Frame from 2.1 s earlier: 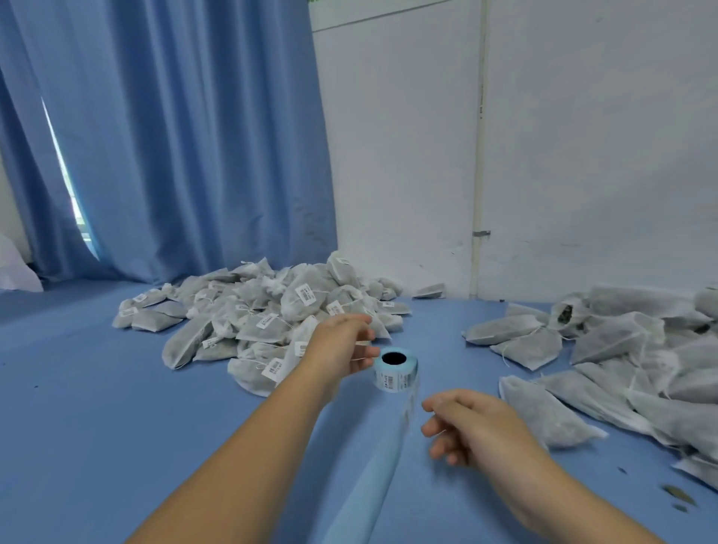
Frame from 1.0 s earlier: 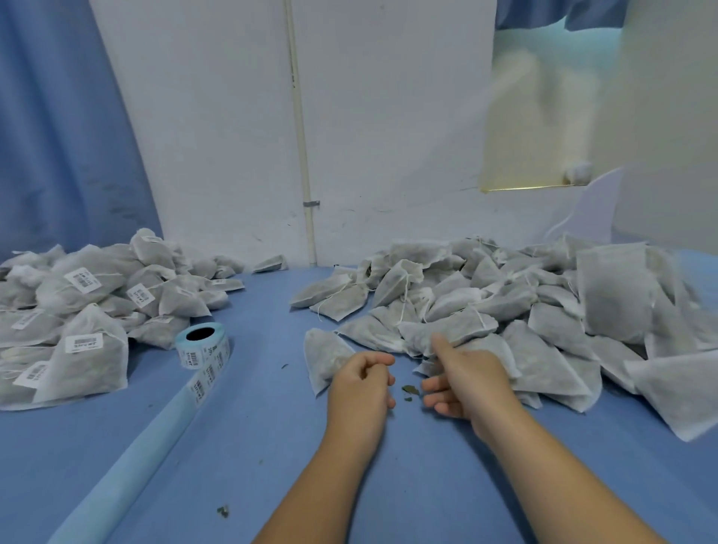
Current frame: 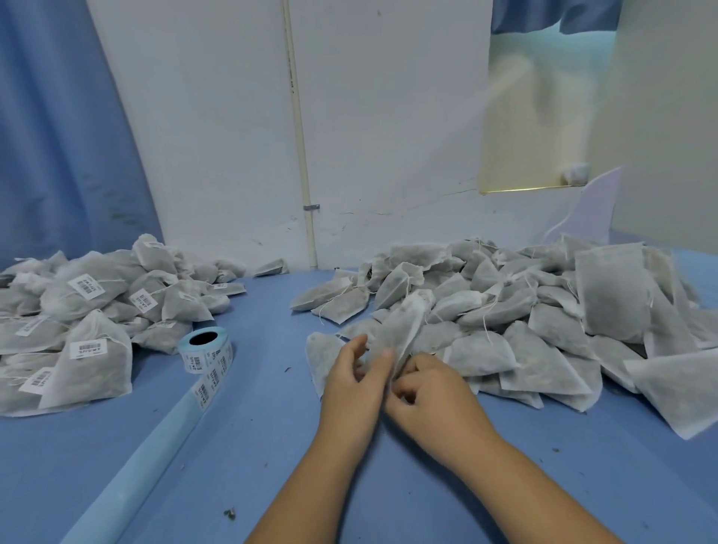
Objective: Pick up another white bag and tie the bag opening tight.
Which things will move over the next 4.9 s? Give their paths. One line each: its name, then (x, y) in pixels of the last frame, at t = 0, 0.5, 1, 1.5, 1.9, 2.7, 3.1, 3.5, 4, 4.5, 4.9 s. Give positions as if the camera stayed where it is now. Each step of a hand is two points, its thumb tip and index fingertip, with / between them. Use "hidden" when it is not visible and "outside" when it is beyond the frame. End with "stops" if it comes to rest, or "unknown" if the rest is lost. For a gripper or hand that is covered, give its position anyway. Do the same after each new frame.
white drawstring bag: (398, 332) (370, 359) (397, 385) (396, 389) (373, 349) (411, 380) (430, 372) (417, 402) (398, 444) (395, 443) (382, 359)
left hand: (395, 345)/(374, 331) (374, 345)/(379, 356) (404, 369)/(408, 382) (403, 375)/(416, 364) (372, 357)/(383, 347) (439, 403)/(432, 379) (439, 397)/(447, 316) (454, 364)/(451, 388) (408, 334)/(430, 361) (406, 336)/(434, 334) (402, 357)/(414, 348)
right hand: (384, 391)/(388, 410) (405, 352)/(394, 349) (432, 347)/(417, 334) (430, 353)/(418, 356) (431, 369)/(418, 373) (452, 341)/(452, 350) (460, 325)/(462, 346) (465, 319)/(469, 349) (440, 344)/(447, 360) (426, 351)/(432, 358) (413, 363)/(416, 374)

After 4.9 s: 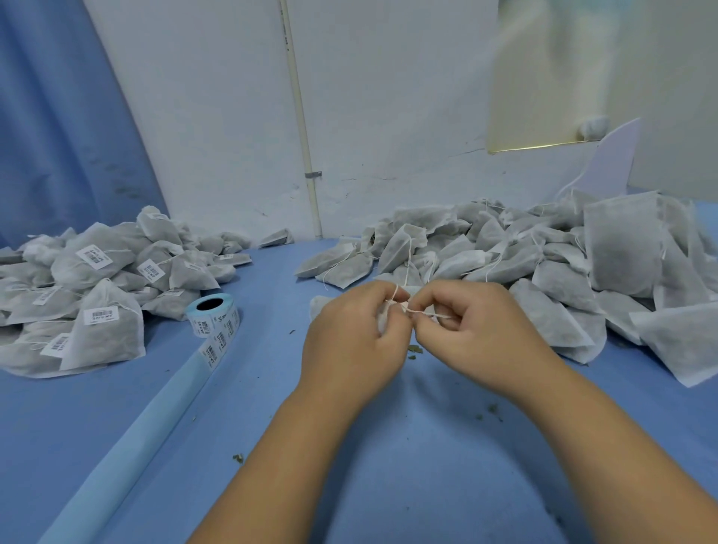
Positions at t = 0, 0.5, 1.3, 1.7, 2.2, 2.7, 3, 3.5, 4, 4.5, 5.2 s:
white drawstring bag: (385, 321) (372, 406) (380, 413) (379, 418) (374, 425) (368, 432) (364, 433) (360, 436) (360, 438) (355, 442) (362, 437)
left hand: (397, 309)/(410, 302) (420, 331)/(446, 350) (405, 311)/(415, 331) (405, 312)/(419, 336) (389, 305)/(398, 318) (404, 316)/(410, 331) (410, 324)/(416, 351) (421, 335)/(423, 360) (421, 336)/(427, 363) (427, 342)/(425, 359) (434, 338)/(433, 351)
right hand: (409, 315)/(412, 325) (429, 305)/(420, 312) (413, 309)/(415, 315) (431, 306)/(432, 308) (411, 308)/(403, 311) (414, 319)/(416, 325) (423, 334)/(422, 338) (428, 343)/(426, 347) (426, 353)/(424, 353) (431, 356)/(428, 353) (440, 351)/(442, 354)

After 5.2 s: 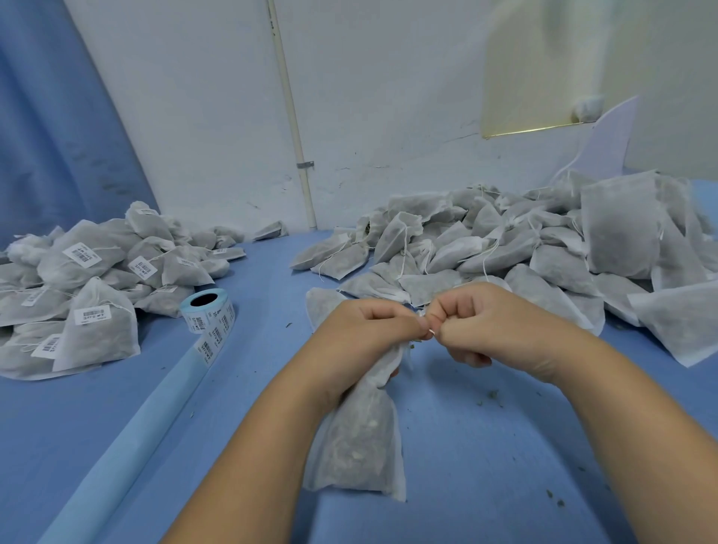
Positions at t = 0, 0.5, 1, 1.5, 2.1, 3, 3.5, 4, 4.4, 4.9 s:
left hand: (432, 326)/(431, 340) (429, 320)/(422, 340) (418, 310)/(409, 331) (419, 322)/(415, 344) (417, 357)/(409, 363) (414, 339)/(416, 354) (408, 325)/(408, 337) (405, 327)/(407, 338) (409, 322)/(403, 333) (403, 326)/(402, 338)
right hand: (438, 340)/(441, 343) (432, 323)/(429, 324) (417, 316)/(409, 303) (420, 329)/(403, 332) (415, 351)/(417, 361) (414, 337)/(415, 347) (409, 330)/(412, 329) (400, 327)/(404, 335) (415, 317)/(419, 326) (447, 304)/(451, 317)

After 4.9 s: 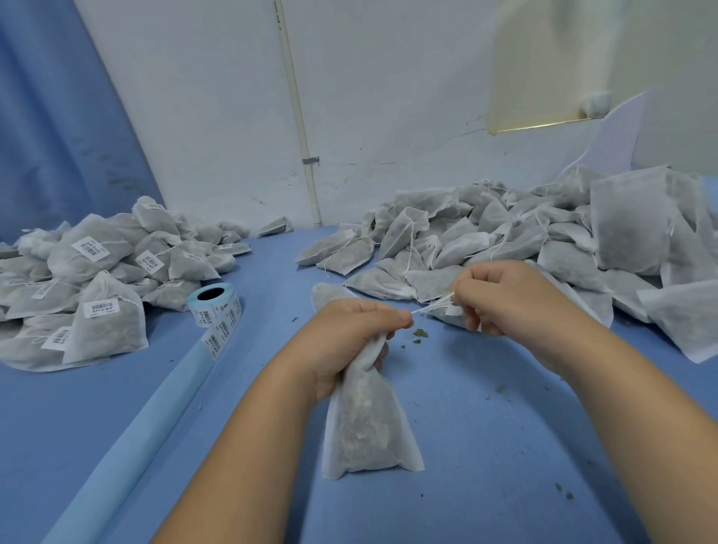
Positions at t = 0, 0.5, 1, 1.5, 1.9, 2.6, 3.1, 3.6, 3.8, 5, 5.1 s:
white drawstring bag: (367, 412) (363, 411) (353, 407) (361, 388) (373, 400) (378, 401) (371, 385) (361, 370) (363, 372) (346, 362) (341, 352)
left hand: (411, 320)/(410, 331) (411, 315)/(410, 331) (400, 320)/(394, 332) (361, 292)/(363, 299) (389, 299)/(390, 315) (405, 366)/(406, 351) (375, 334)/(372, 351) (356, 318)/(356, 332) (361, 323)/(363, 334) (348, 325)/(365, 333) (336, 323)/(344, 331)
right hand: (455, 298)/(459, 311) (431, 277)/(451, 281) (452, 302)/(457, 304) (417, 305)/(428, 308) (386, 315)/(377, 287) (425, 288)/(416, 286) (411, 298)/(402, 297) (376, 344)/(361, 343) (374, 344)/(363, 338) (359, 351)/(337, 335) (364, 338)/(347, 326)

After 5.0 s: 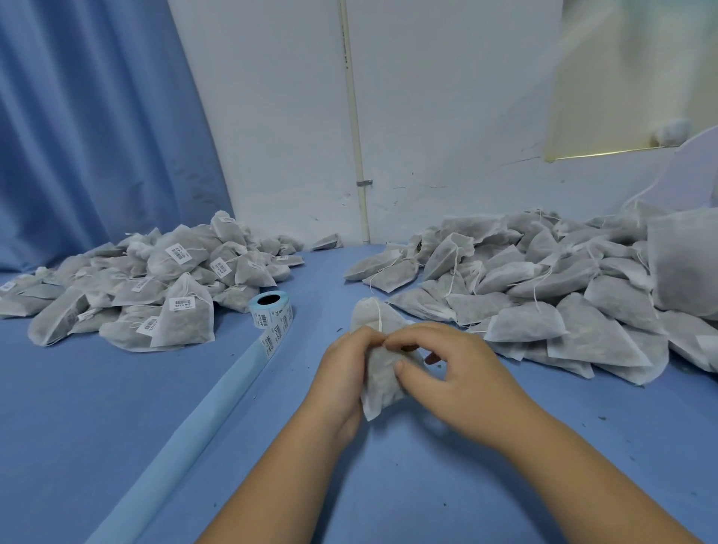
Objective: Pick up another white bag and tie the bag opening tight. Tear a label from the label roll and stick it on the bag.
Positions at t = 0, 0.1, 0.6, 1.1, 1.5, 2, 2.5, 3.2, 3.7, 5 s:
white drawstring bag: (384, 372) (379, 364) (235, 339) (212, 356) (215, 353) (220, 350) (225, 350) (241, 354) stops
left hand: (388, 340)/(403, 349) (377, 337)/(384, 345) (224, 322)/(233, 324) (220, 346)/(225, 345) (223, 341)/(225, 340) (228, 339)/(238, 340) (230, 336)/(245, 344) (234, 338)/(252, 340) stops
right hand: (396, 364)/(378, 347) (402, 353)/(387, 340) (377, 388)/(341, 402) (295, 345)/(274, 361) (272, 340)/(269, 341) (264, 338)/(263, 344) (266, 343)/(264, 349) (274, 343)/(278, 354) (266, 343)/(265, 347) (282, 339)/(282, 345)

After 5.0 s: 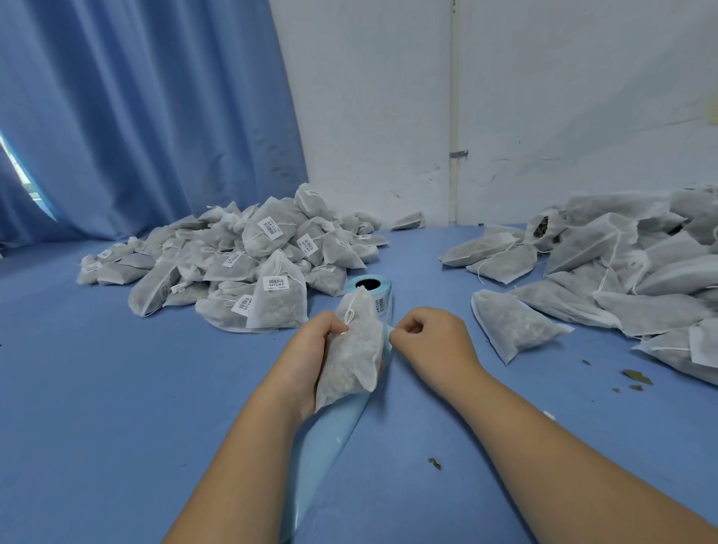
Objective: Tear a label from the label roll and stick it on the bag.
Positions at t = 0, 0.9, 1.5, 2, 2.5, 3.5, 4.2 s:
white drawstring bag: (352, 350) (409, 343) (450, 365) (461, 373) (457, 373) (458, 376) (473, 383)
white barcode label: hidden (457, 289) (490, 334) (494, 331) (474, 345) (463, 345) (476, 346)
left hand: (350, 335)/(370, 339) (402, 322)/(404, 307) (444, 344)/(432, 323) (460, 350)/(441, 322) (469, 350)/(444, 322) (454, 349)/(481, 344) (462, 341)/(461, 328)
right hand: (396, 333)/(397, 341) (482, 289)/(480, 300) (514, 339)/(516, 351) (514, 335)/(516, 346) (480, 354)/(485, 362) (477, 371)/(461, 359) (467, 363)/(455, 354)

